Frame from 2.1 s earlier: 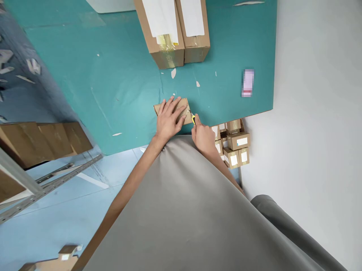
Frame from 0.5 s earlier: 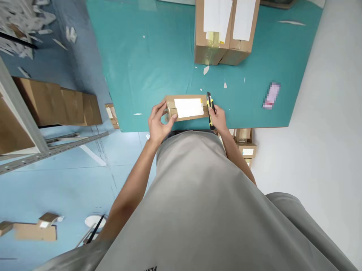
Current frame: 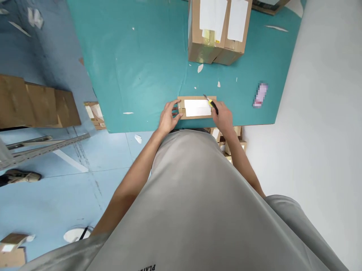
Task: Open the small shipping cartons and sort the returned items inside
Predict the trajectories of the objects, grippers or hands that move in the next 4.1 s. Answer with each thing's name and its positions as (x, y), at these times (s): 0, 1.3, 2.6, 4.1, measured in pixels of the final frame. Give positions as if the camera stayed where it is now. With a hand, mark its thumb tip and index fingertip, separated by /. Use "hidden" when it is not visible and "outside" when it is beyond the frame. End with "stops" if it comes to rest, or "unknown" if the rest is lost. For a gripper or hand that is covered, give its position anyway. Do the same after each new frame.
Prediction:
small brown shipping carton with white labels: (197, 108) (197, 107) (187, 107) (209, 107)
yellow and black utility knife: (213, 105) (231, 107) (230, 105) (214, 119)
left hand: (182, 113)/(180, 101) (181, 112)/(180, 102) (171, 113)/(166, 103) (197, 103)/(195, 101)
right hand: (213, 108)/(209, 101) (231, 109)/(221, 106) (207, 106)/(204, 107) (216, 122)/(215, 113)

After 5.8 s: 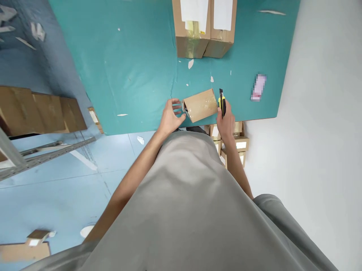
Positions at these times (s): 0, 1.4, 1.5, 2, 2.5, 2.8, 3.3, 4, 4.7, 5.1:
small brown shipping carton with white labels: (200, 106) (193, 102) (194, 101) (196, 102) (196, 103) (196, 104) (196, 103) (196, 105) (211, 98) (190, 93)
yellow and black utility knife: (222, 104) (213, 114) (213, 114) (213, 112) (213, 113) (213, 113) (217, 126) (225, 101) (225, 105) (225, 107)
white foam wrapping sheet: hidden hidden hidden hidden hidden hidden hidden hidden (199, 90) (184, 96)
left hand: (187, 114)/(181, 101) (213, 118)/(214, 101) (212, 118)/(214, 101) (212, 119)/(214, 101) (214, 119)/(212, 102) (214, 120)/(213, 103) (212, 122)/(215, 101) (169, 112)/(170, 101) (183, 93)/(187, 98) (172, 98)/(171, 96)
right hand: (217, 109)/(222, 98) (213, 118)/(219, 106) (214, 119)/(218, 106) (207, 121)/(218, 107) (206, 120)/(219, 108) (206, 121)/(219, 109) (216, 133)/(224, 122) (224, 102)/(230, 93) (227, 107)/(228, 96) (210, 100)/(208, 91)

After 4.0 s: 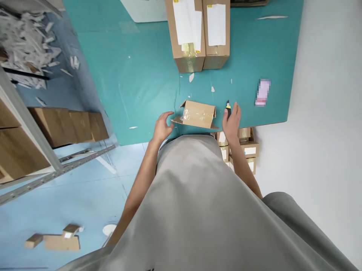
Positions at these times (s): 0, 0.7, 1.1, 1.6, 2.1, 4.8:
small brown shipping carton with white labels: (198, 115) (212, 108) (191, 105) (190, 114) (192, 113) (151, 101)
white foam wrapping sheet: hidden (200, 100) (186, 108) (190, 121) (191, 114) (198, 108)
left hand: (173, 123)/(174, 113) (185, 105)/(190, 109) (174, 112)/(173, 109) (177, 121)/(172, 110) (184, 115)/(173, 106) (136, 129)/(140, 116)
right hand: (225, 111)/(231, 102) (228, 117)/(229, 105) (211, 110)/(209, 100) (199, 120)/(198, 101) (201, 101)/(206, 102) (174, 119)/(171, 111)

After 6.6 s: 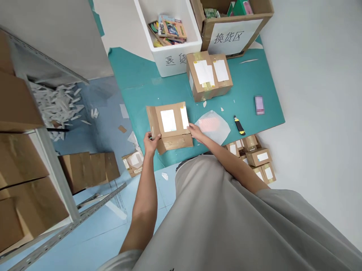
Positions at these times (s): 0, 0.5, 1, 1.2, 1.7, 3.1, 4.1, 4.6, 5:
small brown shipping carton with white labels: (169, 126) (215, 124) (260, 179) (255, 205) (242, 262) hidden hidden hidden hidden
white foam wrapping sheet: (213, 127) (213, 127) (213, 127) (213, 127) (213, 127) (213, 127) (208, 125) (165, 133) (112, 150)
left hand: (160, 134)/(155, 134) (199, 123)/(194, 120) (259, 173)/(250, 165) (257, 197)/(254, 191) (250, 248)/(253, 244) (211, 141)/(207, 145) (207, 124)/(206, 118) (173, 137)/(169, 132) (131, 141)/(109, 144)
right hand: (186, 126)/(184, 128) (237, 139)/(231, 133) (268, 197)/(263, 190) (253, 222)/(251, 217) outside/(225, 269) (222, 146)/(224, 146) (209, 121)/(206, 114) (201, 129)/(199, 126) (217, 126)/(218, 125)

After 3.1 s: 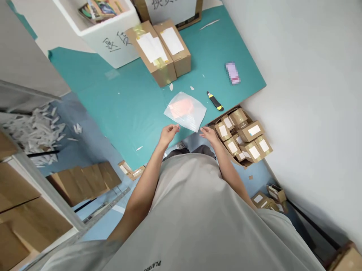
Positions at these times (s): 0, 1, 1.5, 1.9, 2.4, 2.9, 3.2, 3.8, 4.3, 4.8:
white foam wrapping sheet: (186, 111) (175, 107) (131, 128) (80, 158) hidden hidden hidden hidden hidden hidden
pink crayon pack with colorful picture: (181, 108) (181, 108) (181, 108) (182, 107) (183, 109) (178, 107) (166, 96) (159, 83) (165, 90) (163, 87)
left hand: (180, 124)/(178, 130) (168, 106)/(168, 101) (137, 129)/(133, 125) (97, 144)/(73, 152) (180, 114)/(177, 113) (168, 104)/(168, 105) (159, 93)/(162, 100) (164, 90)/(163, 91) (158, 93)/(160, 97) (154, 92)/(149, 90)
right hand: (199, 128)/(202, 127) (169, 102)/(168, 96) (161, 113)/(161, 111) (188, 107)/(189, 106) (189, 112)/(192, 110) (183, 110)/(182, 110) (170, 95)/(175, 107) (159, 92)/(161, 90) (165, 79)/(165, 81) (164, 79)/(163, 86)

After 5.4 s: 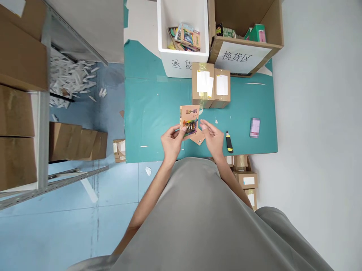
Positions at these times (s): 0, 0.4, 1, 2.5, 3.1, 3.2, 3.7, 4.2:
pink crayon pack with colorful picture: (189, 121) (197, 126) (195, 121) (192, 129) (190, 130) (190, 126) (198, 112) (184, 1)
left hand: (188, 128)/(186, 126) (188, 127)/(184, 122) (194, 132)/(194, 128) (184, 131)/(185, 128) (176, 122)/(182, 128) (187, 126)/(188, 126) (206, 123)/(204, 115) (155, 21)/(149, 17)
right hand: (201, 125)/(199, 119) (205, 125)/(200, 120) (196, 128)/(193, 125) (202, 129)/(200, 127) (205, 123)/(197, 130) (201, 125)/(196, 127) (197, 116)/(191, 119) (200, 45)/(204, 39)

